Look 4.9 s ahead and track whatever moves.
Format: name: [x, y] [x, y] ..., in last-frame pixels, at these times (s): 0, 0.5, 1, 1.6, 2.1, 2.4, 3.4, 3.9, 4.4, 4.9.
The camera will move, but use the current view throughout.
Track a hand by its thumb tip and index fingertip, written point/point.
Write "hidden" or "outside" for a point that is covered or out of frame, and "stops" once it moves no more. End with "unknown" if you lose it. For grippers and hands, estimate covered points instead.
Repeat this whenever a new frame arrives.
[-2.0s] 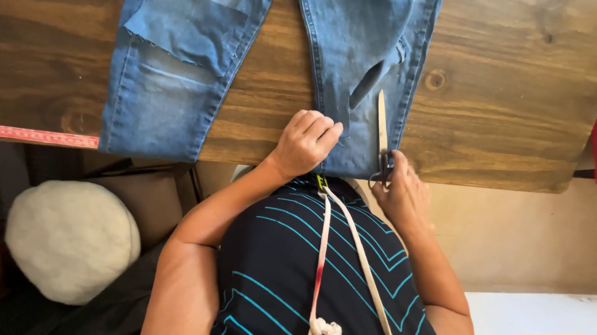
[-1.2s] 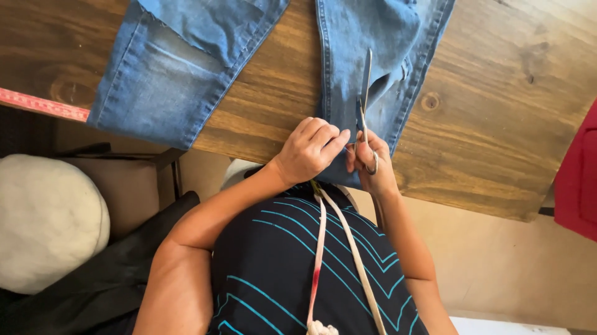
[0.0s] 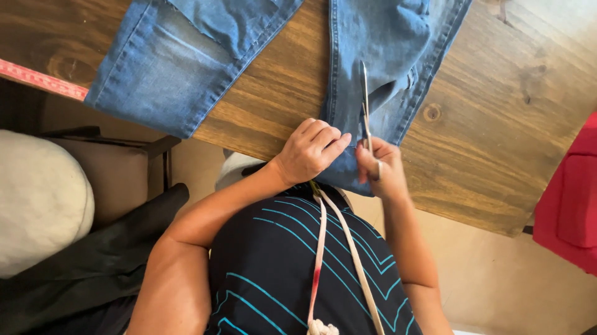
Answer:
metal scissors: [367, 126] [392, 88] [423, 80] [407, 79] [411, 75] [395, 73] [477, 72] [442, 155] [376, 146] [413, 131]
large denim scrap: [382, 61] [378, 41] [377, 28] [369, 26] [366, 25] [359, 24] outside [477, 95] [359, 45] [383, 64]
left hand: [342, 140]/[348, 137] [350, 142]/[345, 140] [353, 137]/[348, 144] [355, 137]/[350, 145] [348, 136]/[345, 143] [355, 140]/[352, 147] [406, 93]/[384, 43] [531, 105]/[525, 53] [382, 80]/[366, 35] [405, 117]/[395, 83]
right hand: [358, 146]/[358, 159] [417, 105]/[401, 112] [449, 98]/[443, 101] [426, 97]/[439, 93] [439, 100]/[453, 84] [419, 92]/[427, 84] [443, 159]/[450, 116] [374, 200]/[394, 178] [395, 198]/[355, 169] [438, 193]/[371, 153]

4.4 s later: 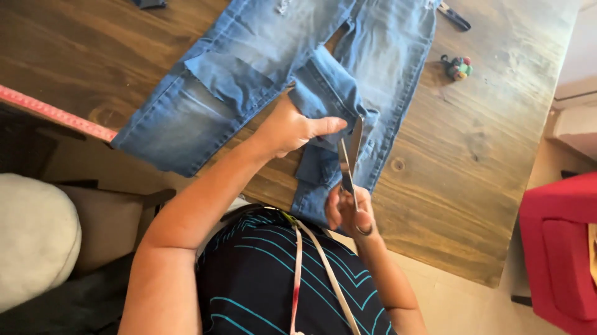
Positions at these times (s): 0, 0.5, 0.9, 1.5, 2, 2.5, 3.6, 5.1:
metal scissors: [351, 181] [375, 164] [376, 167] [377, 167] [376, 186] [485, 119] [378, 223] [367, 243]
large denim scrap: [331, 102] [347, 113] [350, 115] [353, 115] [343, 103] [395, 102] [331, 138] [395, 153]
left hand: [348, 125]/[336, 97] [365, 149]/[356, 126] [372, 151]/[357, 138] [369, 148]/[357, 142] [359, 108]/[322, 42] [432, 63]/[431, 29] [300, 166]/[315, 192] [415, 214]/[407, 201]
right hand: [368, 223]/[335, 202] [398, 211]/[345, 182] [385, 208]/[352, 187] [386, 216]/[350, 190] [393, 230]/[361, 211] [463, 187]/[481, 168] [338, 198]/[355, 212] [325, 250]/[352, 254]

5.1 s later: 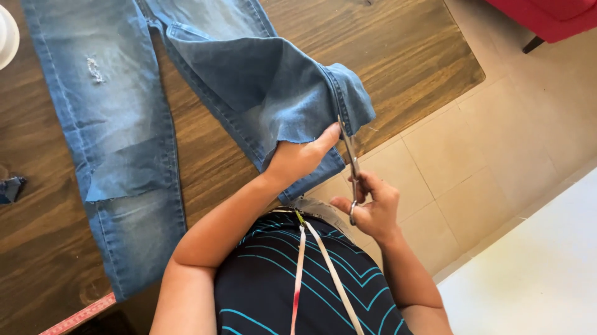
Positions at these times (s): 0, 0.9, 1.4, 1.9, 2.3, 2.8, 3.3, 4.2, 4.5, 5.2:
metal scissors: [353, 163] [359, 157] [356, 156] [354, 154] [356, 157] [351, 158] [349, 159] [337, 151] [335, 147] [330, 137]
large denim scrap: [285, 88] [286, 89] [282, 89] [283, 95] [280, 93] [280, 103] [272, 102] [263, 99] [264, 97] [258, 92]
left hand: [345, 118]/[337, 109] [350, 124]/[340, 117] [347, 122]/[338, 111] [345, 127]/[345, 136] [331, 148]/[339, 145] [332, 159]/[341, 161] [317, 145]/[321, 135] [307, 144]/[307, 130] [313, 132]/[313, 117] [313, 134]/[318, 120]
right hand: [330, 200]/[351, 181] [341, 194]/[364, 183] [340, 197]/[361, 185] [336, 200]/[357, 176] [342, 201]/[367, 188] [338, 206]/[358, 183] [341, 198]/[365, 184] [329, 193]/[349, 178] [325, 190]/[345, 167] [322, 177]/[339, 159]

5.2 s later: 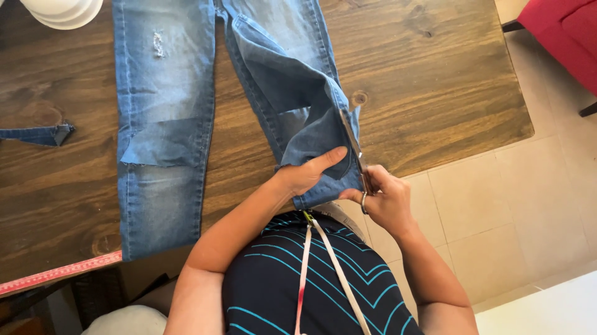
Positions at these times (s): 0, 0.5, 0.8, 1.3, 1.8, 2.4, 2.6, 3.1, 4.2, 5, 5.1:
metal scissors: [358, 156] [353, 148] [355, 148] [370, 156] [373, 127] [364, 182] [359, 176] [348, 166] [410, 95] [389, 113] [389, 113]
large denim scrap: [300, 98] [297, 97] [298, 97] [277, 91] [279, 90] [295, 89] [294, 90] [298, 95] [290, 105] [294, 114] [294, 114]
small denim patch: hidden hidden hidden hidden hidden hidden hidden hidden [348, 143] [379, 161] [372, 165]
left hand: [343, 150]/[351, 137] [339, 149]/[344, 136] [336, 153]/[343, 138] [314, 112]/[306, 104] [303, 109]/[304, 94] [307, 102]/[328, 103] [306, 104]/[327, 105] [313, 117]/[334, 118] [331, 140]/[324, 129] [369, 170]/[372, 179] [362, 188]/[370, 194]
right hand: [341, 193]/[362, 180] [335, 185]/[357, 171] [336, 181]/[356, 172] [349, 173]/[361, 159] [354, 162]/[357, 153] [374, 227]/[347, 204] [371, 219]/[345, 200] [337, 201]/[331, 190] [404, 121]/[414, 110] [388, 140]/[390, 138] [377, 152]/[379, 149]

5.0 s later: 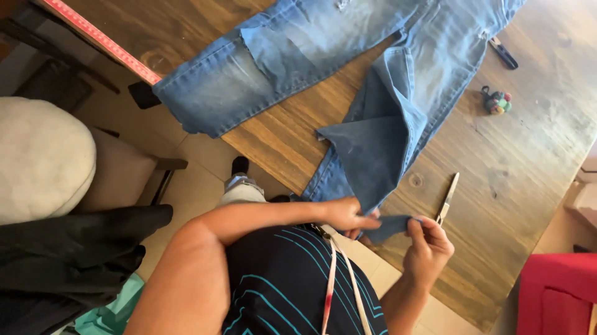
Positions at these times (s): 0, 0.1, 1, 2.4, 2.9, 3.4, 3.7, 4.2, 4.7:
large denim scrap: [378, 135] [378, 135] hidden [474, 228] stops
small denim patch: [388, 226] [383, 223] hidden outside [330, 11] [330, 11] [330, 11] hidden hidden
left hand: [380, 222]/[373, 231] [364, 227]/[360, 239] [197, 72]/[199, 69] [337, 40]/outside [323, 23]/outside [186, 93]/[161, 99] [191, 130]/[167, 132] [302, 206]/[306, 199] [366, 187]/[382, 145]

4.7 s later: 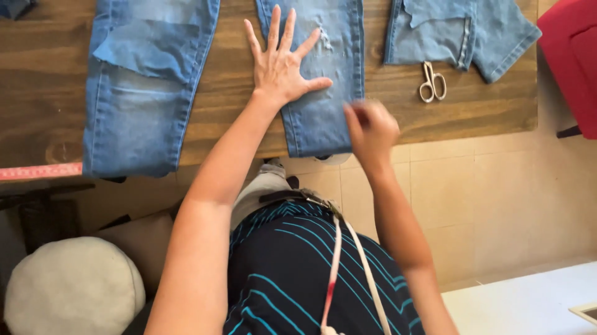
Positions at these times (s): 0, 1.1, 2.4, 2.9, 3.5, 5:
left hand: [334, 84]/[319, 31] [329, 86]/[311, 18] [340, 89]/[336, 68] [336, 85]/[328, 65] [328, 57]/[321, 59] [336, 52]/[330, 42]
right hand: [346, 110]/[351, 111] [315, 51]/[316, 51] [337, 55]/[348, 61] [350, 53]/[359, 50] [355, 40]/[359, 41] [429, 11]/[428, 9]

